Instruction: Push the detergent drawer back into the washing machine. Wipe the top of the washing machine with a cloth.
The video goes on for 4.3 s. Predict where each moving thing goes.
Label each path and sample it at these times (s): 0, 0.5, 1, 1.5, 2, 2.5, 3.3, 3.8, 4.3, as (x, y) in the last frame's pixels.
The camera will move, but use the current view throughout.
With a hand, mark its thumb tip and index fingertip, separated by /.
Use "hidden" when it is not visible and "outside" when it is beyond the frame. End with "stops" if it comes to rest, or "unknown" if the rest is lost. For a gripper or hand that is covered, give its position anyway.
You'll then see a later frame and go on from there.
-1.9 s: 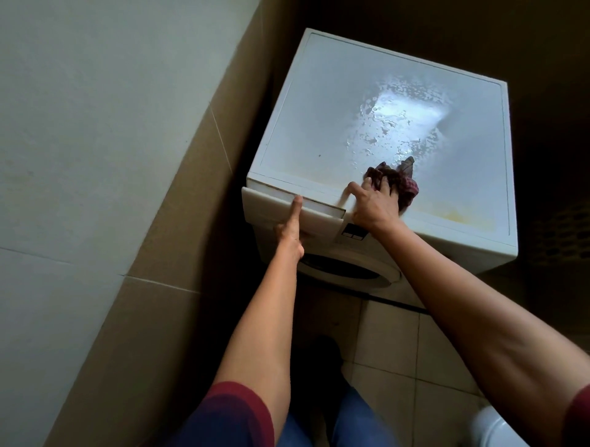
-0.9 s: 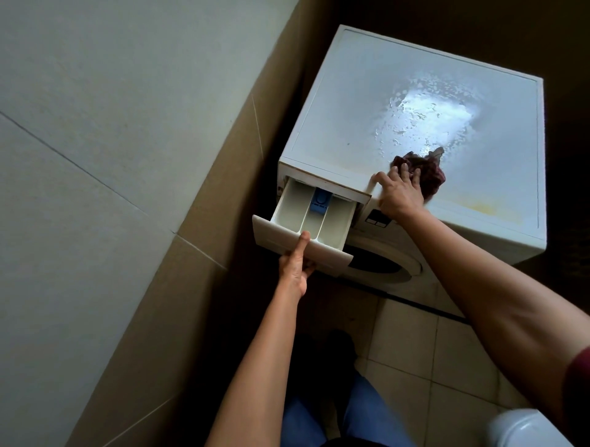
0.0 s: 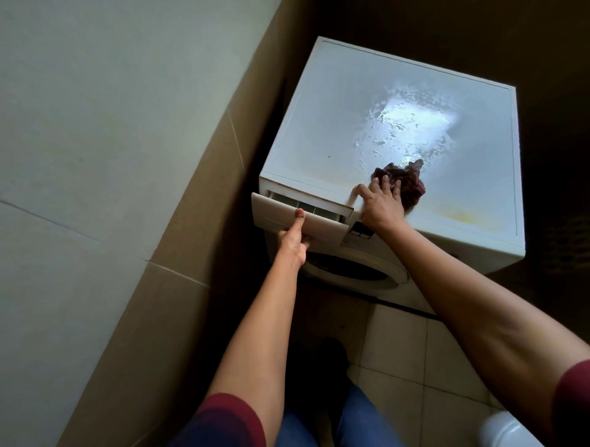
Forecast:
white detergent drawer: (299, 220) (304, 206) stops
red checkered cloth: (401, 184) (402, 183) (403, 183) (396, 182) (404, 183) (417, 160) (423, 111) (433, 102) (427, 112)
left hand: (304, 211)/(294, 224) (311, 192)/(298, 210) (309, 188)/(293, 210) (357, 176)/(340, 170) (383, 178)/(387, 159) (407, 160)/(402, 155) (401, 104)/(424, 100) (443, 97)/(439, 93) (427, 71)/(432, 81)
right hand: (372, 204)/(360, 191) (371, 204)/(360, 188) (373, 203)/(359, 187) (405, 192)/(409, 163) (416, 181)/(421, 176) (431, 145)/(430, 140) (450, 103)/(446, 97) (453, 96)/(452, 84) (460, 86)/(445, 85)

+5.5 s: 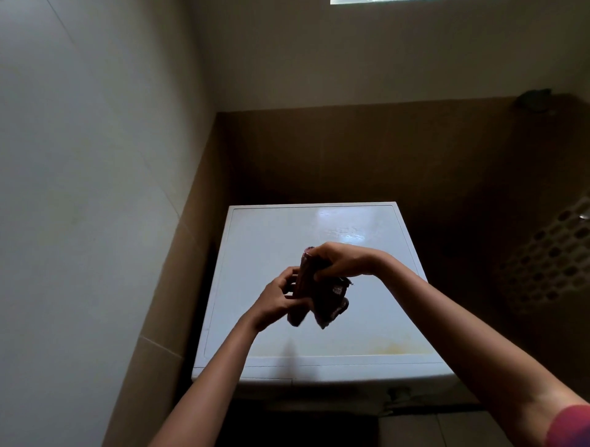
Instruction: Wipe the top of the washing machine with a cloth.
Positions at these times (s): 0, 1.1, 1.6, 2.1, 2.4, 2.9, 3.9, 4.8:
red checkered cloth: (319, 290) (298, 328) (266, 306) (295, 314) (365, 320) (277, 349) (286, 375) (287, 392)
left hand: (314, 298)/(311, 275) (244, 306)/(239, 303) (212, 312)/(212, 308) (216, 313)/(216, 310) (215, 320)/(216, 316) (201, 334)/(205, 329) (194, 371)/(198, 358) (200, 374)/(202, 359)
right hand: (318, 273)/(307, 270) (314, 305)/(337, 294) (245, 309)/(266, 277) (282, 322)/(283, 295) (349, 321)/(363, 297) (248, 359)/(270, 334) (268, 395)/(266, 366) (281, 396)/(268, 380)

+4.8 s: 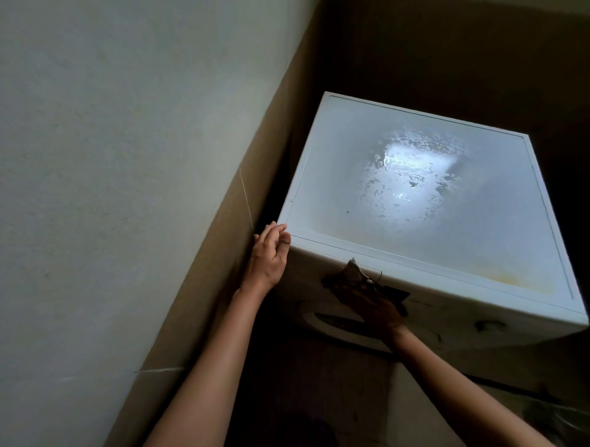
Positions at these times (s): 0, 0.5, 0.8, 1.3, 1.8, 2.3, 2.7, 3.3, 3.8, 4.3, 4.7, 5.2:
red checkered cloth: (365, 288) (318, 238) (355, 243) (499, 270) (536, 242) (351, 186) (330, 215) (459, 163) (513, 162) (418, 120) (340, 118) (406, 126)
left hand: (286, 235)/(284, 226) (286, 228)/(281, 225) (305, 220)/(295, 221) (324, 207)/(310, 207) (314, 185)/(304, 183) (307, 167)/(296, 174) (305, 154)/(299, 159) (323, 144)/(308, 140) (330, 129)/(314, 120) (324, 131)/(312, 120) (329, 120)/(311, 117) (341, 122)/(323, 120)
right hand: (355, 290)/(347, 269) (298, 242)/(301, 222) (327, 265)/(339, 231) (477, 265)/(490, 244) (516, 222)/(539, 221) (332, 190)/(342, 171) (322, 228)/(308, 208) (444, 162)/(451, 150) (496, 147)/(520, 147) (403, 110)/(422, 104) (327, 117)/(330, 100) (395, 125)/(395, 114)

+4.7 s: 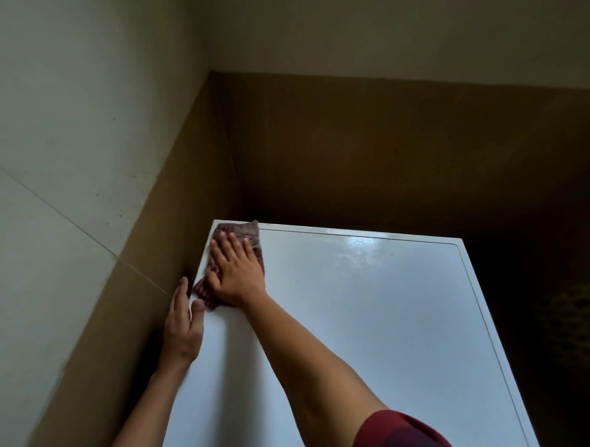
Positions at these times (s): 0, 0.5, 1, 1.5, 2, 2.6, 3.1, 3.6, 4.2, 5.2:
red checkered cloth: (232, 262) (317, 260) (453, 285) (333, 310) (201, 426) outside outside (207, 446) (402, 319) (330, 242)
left hand: (203, 297)/(187, 279) (215, 305)/(203, 281) (216, 307)/(204, 286) (181, 360)/(174, 339) (150, 446)/(146, 419) outside/(163, 430) outside/(161, 424) (142, 431)/(145, 410) (203, 322)/(192, 311) (216, 284)/(205, 273)
right hand: (211, 270)/(216, 240) (301, 267)/(303, 240) (434, 280)/(454, 263) (306, 309)/(330, 281) outside/(175, 400) outside/(380, 424) outside outside/(189, 420) (383, 318)/(395, 288) (314, 232)/(329, 215)

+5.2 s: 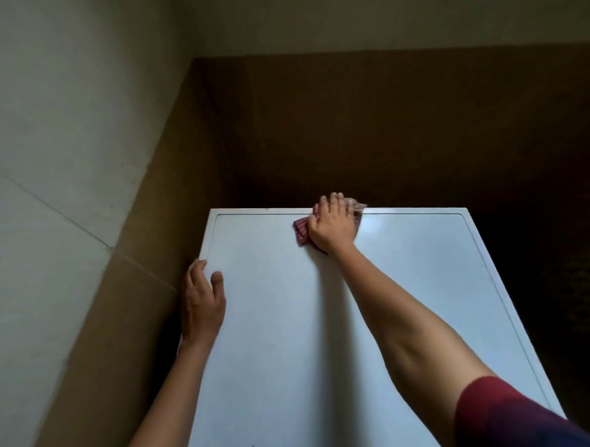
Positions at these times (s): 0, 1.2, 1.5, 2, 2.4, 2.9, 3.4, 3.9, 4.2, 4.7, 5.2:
red checkered cloth: (330, 222) (470, 281) (521, 387) outside outside outside outside outside outside outside outside
left hand: (216, 272)/(205, 263) (198, 351)/(186, 339) (187, 398)/(174, 385) outside/(160, 438) outside outside outside outside outside outside outside
right hand: (313, 213)/(327, 195) (445, 282)/(458, 255) (508, 379)/(538, 357) outside/(341, 425) outside outside outside outside outside outside outside

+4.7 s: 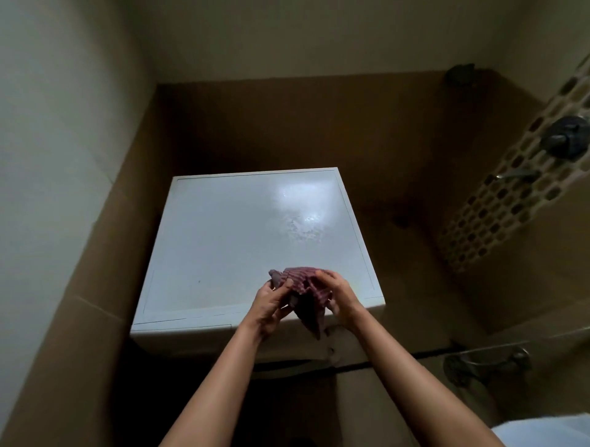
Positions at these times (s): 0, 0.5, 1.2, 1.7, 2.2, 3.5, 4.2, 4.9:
red checkered cloth: (303, 295) (296, 296) (285, 276) (287, 264) (294, 280) (297, 293) (329, 310) outside
left hand: (294, 282)/(294, 279) (291, 272)/(291, 268) (282, 256)/(270, 246) (277, 246)/(292, 243) (290, 265)/(287, 268) (272, 291)/(284, 291) (323, 299)/(316, 306) outside
right hand: (311, 272)/(311, 272) (295, 283)/(290, 268) (294, 245)/(283, 240) (281, 260)/(287, 239) (307, 262)/(296, 255) (307, 302)/(303, 298) (333, 309)/(328, 302) outside

